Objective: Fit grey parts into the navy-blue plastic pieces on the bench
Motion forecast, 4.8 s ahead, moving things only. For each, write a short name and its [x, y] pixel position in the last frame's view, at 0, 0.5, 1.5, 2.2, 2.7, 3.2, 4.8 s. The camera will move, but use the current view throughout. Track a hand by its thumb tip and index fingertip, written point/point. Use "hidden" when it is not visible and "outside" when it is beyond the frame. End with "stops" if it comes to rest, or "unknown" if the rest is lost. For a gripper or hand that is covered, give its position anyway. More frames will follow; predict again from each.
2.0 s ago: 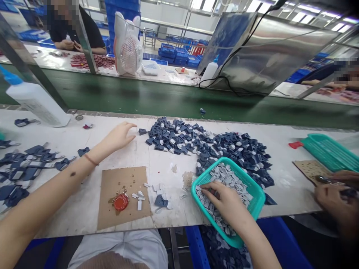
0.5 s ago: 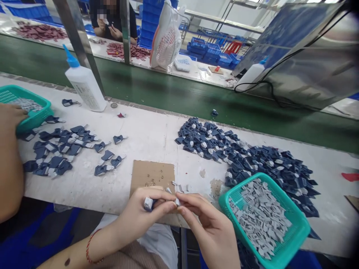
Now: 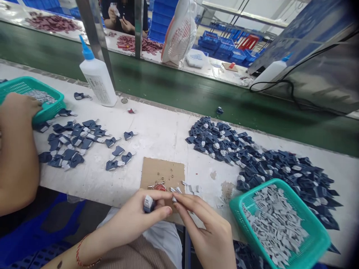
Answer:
navy-blue plastic piece with pale tip: [149, 203] [132, 188] [139, 196] [157, 196] [158, 201] [161, 192] [143, 140]
small grey insert: [174, 200] [164, 193] [160, 192] [166, 198] [164, 205] [163, 191] hidden
left hand: [173, 206]/[177, 203] [137, 185]/[144, 183] [140, 191]/[146, 189] [163, 202]/[157, 193] [164, 209]/[157, 198] [168, 195]/[166, 186] [158, 91]/[154, 89]
right hand: [179, 205]/[172, 197] [166, 194]/[162, 194] [162, 190]/[158, 196] [165, 201]/[164, 197] [163, 202]/[161, 199] [166, 186]/[161, 182] [266, 210]/[258, 206]

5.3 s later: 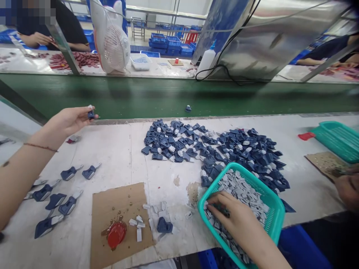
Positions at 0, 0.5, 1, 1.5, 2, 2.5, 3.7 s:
navy-blue plastic piece with pale tip: [91, 113] [94, 163] [74, 234] [66, 256] [66, 259] [73, 268] outside
small grey insert: hidden hidden [189, 207] [112, 235] [111, 236] [87, 263] outside
left hand: [92, 109]/[95, 110] [95, 158]/[99, 148] [76, 228]/[83, 214] [70, 251]/[75, 239] [71, 258]/[74, 247] [81, 264]/[83, 248] outside/[90, 243]
right hand: [209, 202]/[208, 208] [206, 203]/[208, 207] [187, 214]/[189, 205] [117, 233]/[110, 238] [115, 231]/[109, 244] outside/[95, 255] outside

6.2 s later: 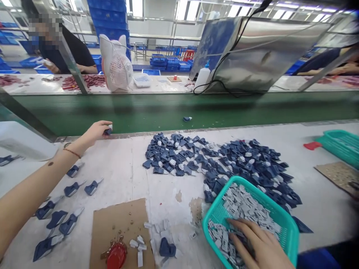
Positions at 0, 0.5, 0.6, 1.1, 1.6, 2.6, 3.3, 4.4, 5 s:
navy-blue plastic piece with pale tip: [108, 131] [131, 183] [126, 191] outside outside outside outside outside outside
small grey insert: hidden hidden hidden outside outside [109, 263] [104, 258] [107, 261] outside
left hand: [110, 128]/[113, 125] [143, 175]/[148, 174] [138, 183]/[144, 179] outside outside outside outside/[80, 265] outside/[84, 263] outside/[79, 256]

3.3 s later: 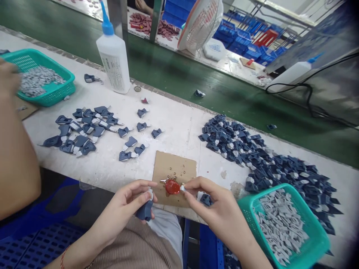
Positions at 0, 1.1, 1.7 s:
navy-blue plastic piece with pale tip: [146, 207] [153, 204] [172, 198]
small grey insert: [182, 188] [191, 191] [181, 203]
left hand: [154, 188]/[159, 183] [159, 191]/[161, 184] [171, 193]/[172, 178]
right hand: [185, 189]/[183, 191] [192, 190]/[191, 192] [185, 208]/[182, 208]

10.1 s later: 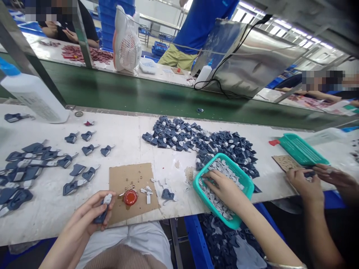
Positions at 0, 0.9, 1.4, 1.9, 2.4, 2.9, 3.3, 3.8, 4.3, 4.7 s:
navy-blue plastic piece with pale tip: [103, 209] [156, 214] [139, 215] [126, 220] [108, 215] [99, 209] [102, 207] [111, 200] [120, 203] [116, 199]
small grey insert: hidden [195, 200] [156, 209] [142, 207] [130, 206] [134, 194] [131, 195] [126, 194] [131, 201] [123, 199]
left hand: [110, 200]/[113, 193] [170, 206]/[171, 212] [154, 204]/[150, 217] [144, 217]/[142, 220] [121, 209]/[129, 205] [96, 202]/[109, 193] [100, 204]/[105, 197] [114, 201]/[112, 196] [122, 204]/[119, 198] [120, 199]/[118, 193]
right hand: [205, 179]/[202, 181] [198, 200]/[197, 199] [159, 212]/[154, 213] [150, 223]/[139, 217] [137, 208]/[131, 208] [141, 195]/[136, 197] [142, 193]/[134, 199] [130, 194]/[125, 196] [134, 202]/[127, 203] [129, 201]/[118, 198]

